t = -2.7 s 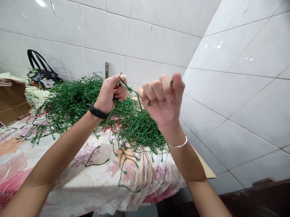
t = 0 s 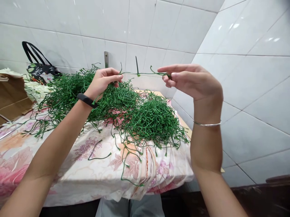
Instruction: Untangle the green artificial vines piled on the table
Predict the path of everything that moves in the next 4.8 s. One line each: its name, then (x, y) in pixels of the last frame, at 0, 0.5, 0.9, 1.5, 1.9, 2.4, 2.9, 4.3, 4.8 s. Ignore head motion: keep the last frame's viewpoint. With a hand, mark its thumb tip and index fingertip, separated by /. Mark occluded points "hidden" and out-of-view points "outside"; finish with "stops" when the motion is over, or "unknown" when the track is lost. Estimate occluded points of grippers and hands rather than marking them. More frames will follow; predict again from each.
branched green artificial vine sprig: (138, 74) (121, 83) (131, 68) (144, 75) (140, 76) (145, 75) (127, 72) (139, 84) (137, 84)
left hand: (123, 77)/(122, 77) (123, 76)/(129, 75) (126, 71)/(133, 66) (134, 82)/(135, 81) (137, 85)/(136, 84) (136, 78)/(137, 80) (133, 75)/(132, 76) (139, 89)/(140, 81) (134, 89)/(136, 93)
right hand: (170, 75)/(159, 71) (178, 58)/(173, 51) (152, 78)/(146, 77) (149, 75)/(148, 76) (144, 81)/(146, 77) (151, 70)/(152, 73) (145, 74)/(142, 74) (139, 85)/(137, 77) (138, 90)/(136, 85)

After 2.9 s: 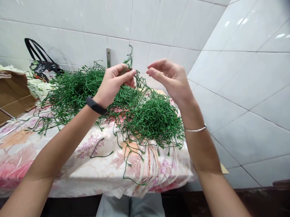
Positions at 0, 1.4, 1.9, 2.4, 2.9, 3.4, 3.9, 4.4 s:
branched green artificial vine sprig: (131, 69) (143, 82) (141, 82) (137, 79) (138, 79) (111, 66) (131, 76) (140, 83)
left hand: (137, 72)/(136, 74) (143, 87)/(144, 78) (138, 87)/(140, 91) (142, 87)/(135, 95) (147, 85)/(137, 96) (126, 58)/(121, 78) (129, 80)/(138, 74) (141, 87)/(144, 81)
right hand: (150, 72)/(147, 71) (143, 82)/(141, 75) (142, 88)/(140, 83) (143, 87)/(139, 83) (141, 84)/(146, 93) (153, 60)/(155, 83) (149, 81)/(149, 84) (140, 88)/(141, 85)

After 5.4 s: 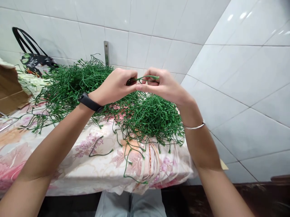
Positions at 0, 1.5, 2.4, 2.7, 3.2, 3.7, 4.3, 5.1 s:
branched green artificial vine sprig: (140, 80) (138, 74) (140, 76) (142, 78) (139, 80) (138, 75) (139, 86) (137, 89)
left hand: (140, 85)/(130, 87) (150, 76)/(143, 90) (142, 85)/(142, 85) (139, 85)/(136, 85) (143, 84)/(136, 82) (136, 76)/(140, 75) (146, 92)/(141, 92) (142, 92)/(139, 93)
right hand: (138, 87)/(145, 85) (153, 88)/(154, 87) (147, 82)/(149, 86) (149, 80)/(151, 84) (146, 84)/(144, 83) (155, 67)/(149, 76) (144, 92)/(144, 91) (142, 93)/(142, 96)

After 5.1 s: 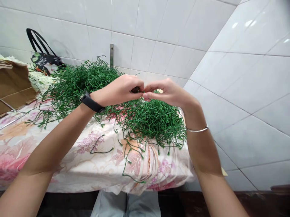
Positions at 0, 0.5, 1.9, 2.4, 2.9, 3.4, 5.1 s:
branched green artificial vine sprig: (140, 91) (142, 89) (146, 84) (143, 84) (143, 88) (143, 90) (140, 81)
left hand: (144, 94)/(141, 94) (143, 90)/(138, 95) (149, 89)/(146, 87) (143, 86)/(143, 89) (145, 88)/(142, 90) (144, 91)/(141, 90) (136, 76)/(139, 84)
right hand: (145, 95)/(144, 98) (145, 90)/(149, 96) (151, 80)/(147, 83) (149, 82)/(146, 83) (147, 87)/(149, 91) (147, 90)/(150, 93) unknown

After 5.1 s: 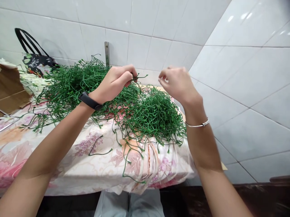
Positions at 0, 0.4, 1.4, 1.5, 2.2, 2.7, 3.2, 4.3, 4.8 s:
branched green artificial vine sprig: (136, 78) (138, 79) (140, 80) (139, 82) (138, 82) (140, 84) (136, 81) (139, 77) (136, 75)
left hand: (131, 74)/(135, 83) (135, 82)/(146, 73) (141, 83)/(146, 80) (141, 84)/(146, 81) (136, 80)/(134, 83) (139, 88)/(141, 89) (139, 83)/(141, 88) (141, 78)/(146, 64) (132, 72)/(139, 58)

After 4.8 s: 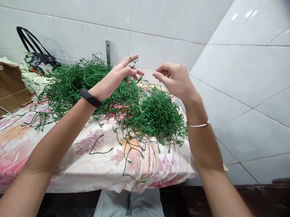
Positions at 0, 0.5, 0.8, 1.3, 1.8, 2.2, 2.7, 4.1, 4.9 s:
branched green artificial vine sprig: (137, 74) (139, 79) (139, 84) (141, 75) (138, 83) (138, 82) (137, 80) (140, 73) (141, 83)
left hand: (133, 71)/(140, 56) (137, 75)/(150, 61) (140, 88)/(147, 83) (144, 79)/(141, 80) (138, 86)/(134, 89) (136, 81)/(132, 88) (137, 80)/(130, 87) (138, 77)/(138, 77) (140, 85)/(138, 88)
right hand: (152, 74)/(153, 78) (140, 84)/(140, 87) (143, 85)/(143, 88) (144, 77)/(142, 79) (140, 86)/(140, 87) (139, 83)/(140, 87) (137, 80)/(138, 82) (155, 81)/(153, 75) (147, 81)/(148, 88)

